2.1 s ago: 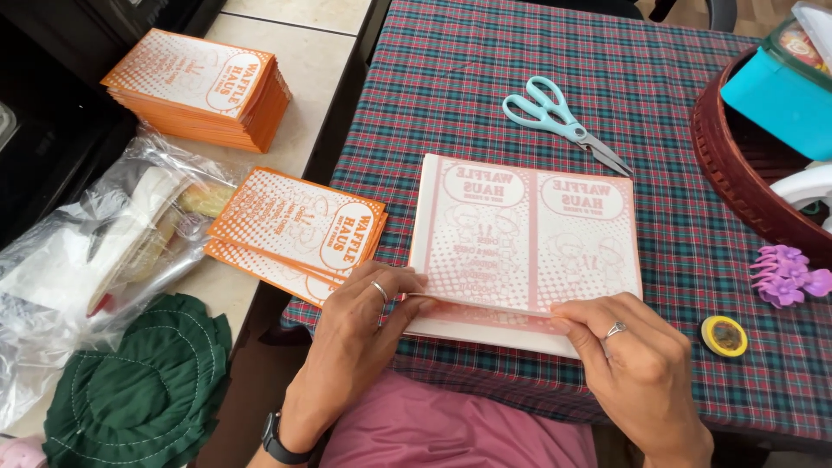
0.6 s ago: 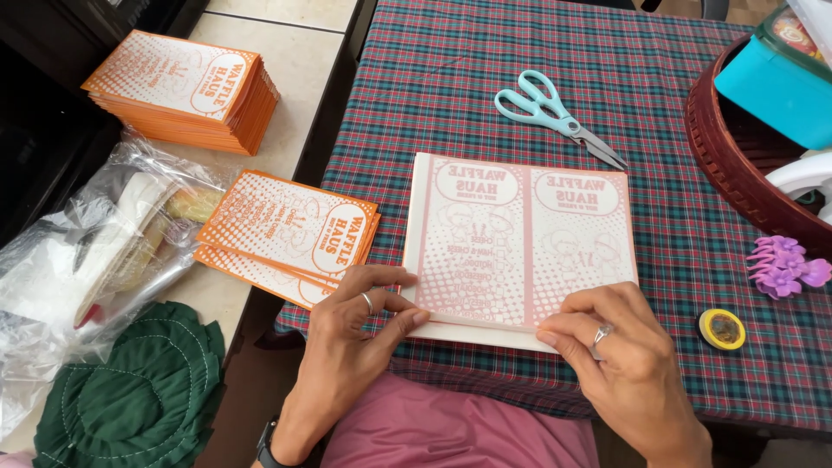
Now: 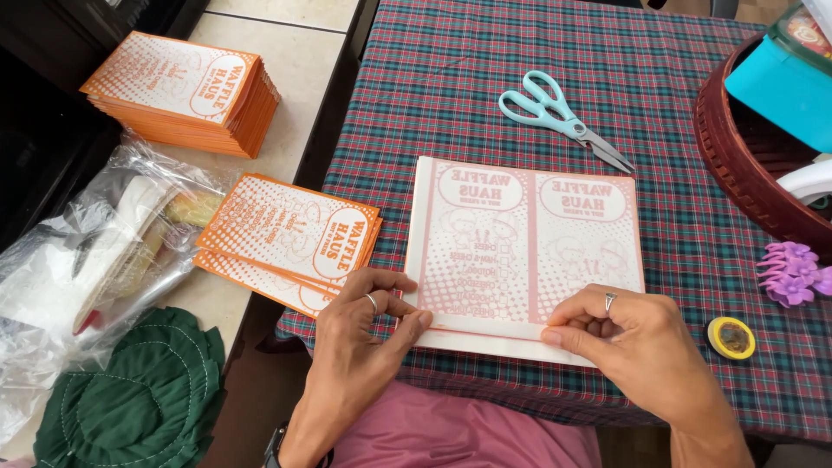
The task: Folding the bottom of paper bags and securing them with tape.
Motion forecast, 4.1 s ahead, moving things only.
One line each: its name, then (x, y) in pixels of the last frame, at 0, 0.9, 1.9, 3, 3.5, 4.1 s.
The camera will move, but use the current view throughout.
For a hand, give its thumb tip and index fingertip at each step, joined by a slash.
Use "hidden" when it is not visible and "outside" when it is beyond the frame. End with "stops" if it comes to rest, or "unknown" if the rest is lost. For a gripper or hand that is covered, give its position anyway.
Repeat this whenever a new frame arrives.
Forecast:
left hand: (425, 315)/(417, 325) (424, 312)/(415, 324) (460, 376)/(478, 332) (470, 350)/(563, 332) (465, 348)/(563, 330) (461, 347)/(561, 329)
right hand: (545, 338)/(551, 336) (547, 335)/(552, 331) (545, 335)/(552, 331) (588, 337)/(593, 335) (605, 349)/(614, 339) (603, 343)/(615, 338)

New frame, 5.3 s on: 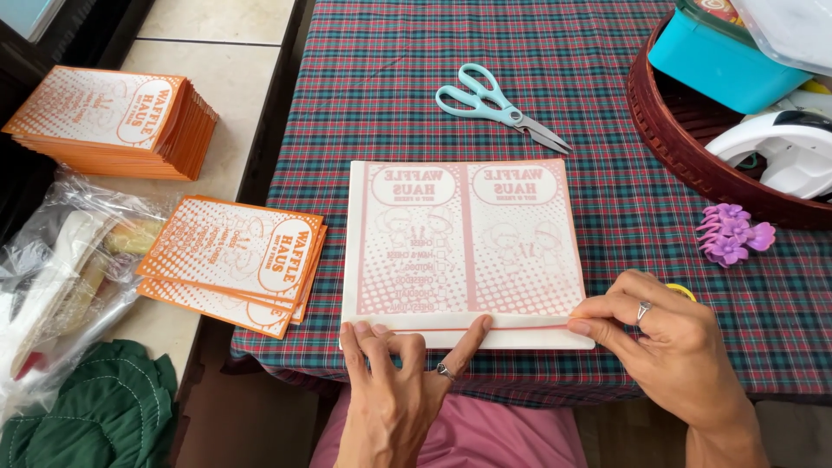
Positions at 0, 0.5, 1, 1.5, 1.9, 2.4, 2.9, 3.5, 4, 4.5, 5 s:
small round yellow lid: (680, 291) (680, 291) (680, 291) (680, 291) (680, 291) (680, 291) (680, 291) (680, 291) (680, 291) (672, 303) (520, 330)
left hand: (393, 345)/(488, 320) (387, 345)/(489, 321) (373, 343)/(489, 320) (388, 346)/(487, 319) (398, 348)/(484, 319) (387, 345)/(484, 318) (398, 346)/(496, 328) (412, 349)/(494, 323) (419, 354)/(495, 318) (412, 354)/(493, 321) (425, 358)/(494, 323)
right hand: (571, 324)/(579, 316) (571, 326)/(572, 326) (569, 323)/(570, 326) (566, 322)/(575, 328) (564, 318)/(566, 320) (559, 322)/(560, 320) (565, 325)/(565, 300) (565, 317)/(573, 323) (567, 319)/(574, 289) (659, 312)/(666, 298) (531, 348)/(521, 330)

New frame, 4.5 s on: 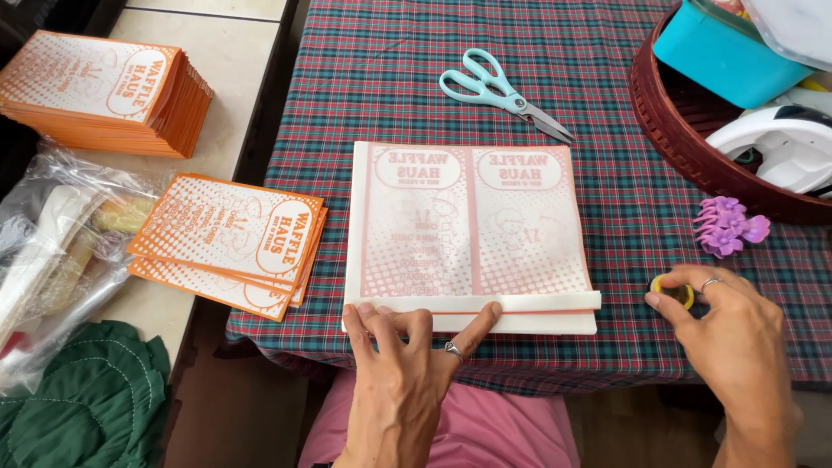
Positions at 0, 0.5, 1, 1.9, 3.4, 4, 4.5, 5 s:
small round yellow lid: (672, 291) (536, 310) (525, 316) (452, 319) (412, 319) (354, 298) (306, 281) (314, 277)
left hand: (418, 336)/(501, 304) (431, 340)/(502, 305) (433, 337)/(504, 304) (408, 357)/(437, 309) (444, 348)/(415, 315) (366, 312)/(342, 290) (315, 288)/(301, 265) (367, 311)/(368, 298)
right hand: (657, 300)/(665, 287) (540, 330)/(530, 312) (522, 338)/(519, 313) (455, 338)/(453, 320) (474, 338)/(470, 309) (472, 327)/(469, 312) (472, 324)/(466, 311) (462, 334)/(464, 307)

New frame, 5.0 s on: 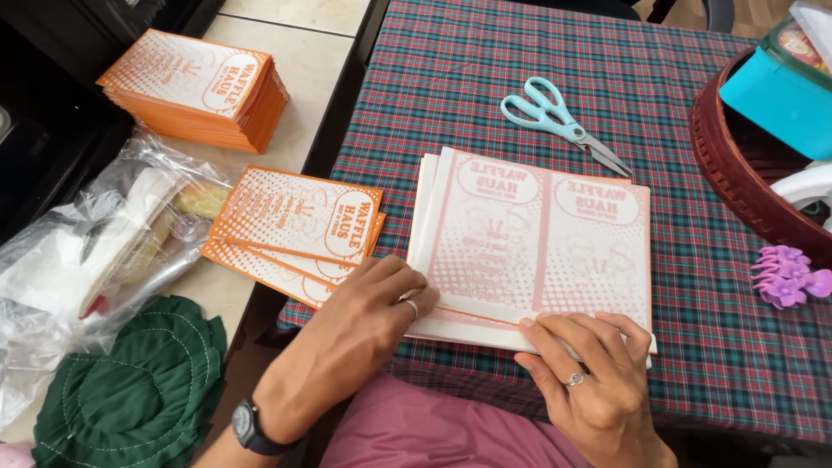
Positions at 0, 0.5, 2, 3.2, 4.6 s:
left hand: (431, 317)/(430, 305) (421, 317)/(418, 332) (543, 338)/(527, 365) (589, 338)/(566, 333) (579, 329)/(562, 317)
right hand: (519, 351)/(522, 325) (513, 358)/(523, 331) (615, 356)/(621, 342) (620, 346)/(621, 345) (625, 379)/(616, 367)

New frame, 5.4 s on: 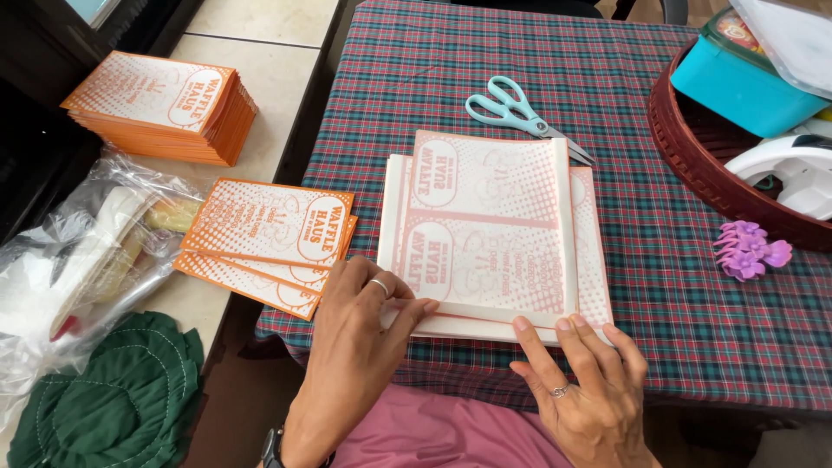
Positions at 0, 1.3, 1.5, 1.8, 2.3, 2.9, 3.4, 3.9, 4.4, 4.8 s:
left hand: (429, 302)/(407, 303) (421, 326)/(430, 312) (416, 348)/(427, 308) (443, 350)/(455, 314) (468, 322)/(408, 294) (358, 282)/(366, 263) (362, 287)/(363, 264) (395, 324)/(392, 282) (446, 334)/(452, 297) (541, 343)/(535, 307)
right hand: (515, 360)/(520, 328) (539, 343)/(521, 324) (549, 346)/(526, 330) (548, 347)/(512, 327) (549, 345)/(516, 328) (551, 345)/(516, 330) (550, 346)/(515, 330) (558, 345)/(515, 332) (612, 360)/(568, 332) (609, 362)/(580, 330)

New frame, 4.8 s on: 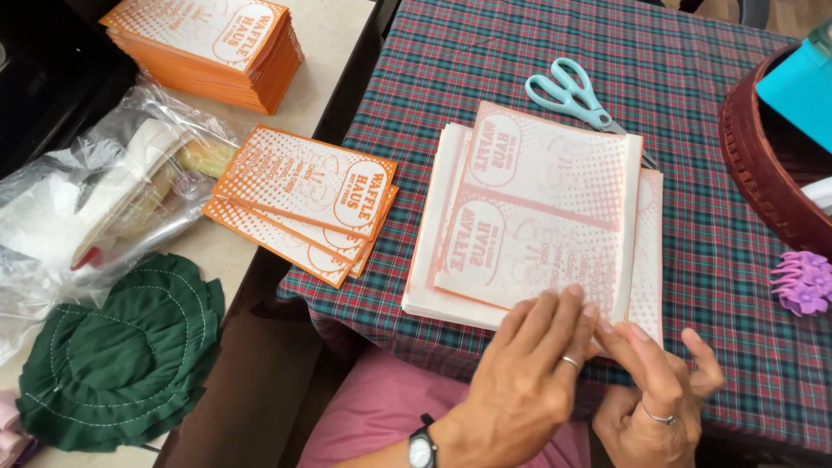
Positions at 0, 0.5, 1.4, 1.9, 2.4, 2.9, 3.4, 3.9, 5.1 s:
printed Waffle Haus paper sheet: (545, 212) (540, 212) (535, 214) (539, 215) (541, 215) (546, 248) (536, 370) (540, 426) (526, 420)
small round yellow lid: hidden hidden (580, 330) (642, 343) (647, 351) (724, 339) (745, 341) stops
left hand: (592, 345)/(590, 306) (425, 292)/(434, 260) (589, 365)/(573, 327) (544, 346)/(535, 313) (541, 346)/(538, 315) (614, 389)/(607, 380) outside (584, 401)/(599, 385) (534, 375)/(533, 369)
right hand: (653, 374)/(632, 337) (650, 371)/(631, 335) (593, 395)/(583, 331) (614, 351)/(630, 340) (610, 350)/(624, 334) (694, 343)/(713, 322) (655, 385)/(650, 369) (575, 427)/(583, 407) outside/(584, 457)

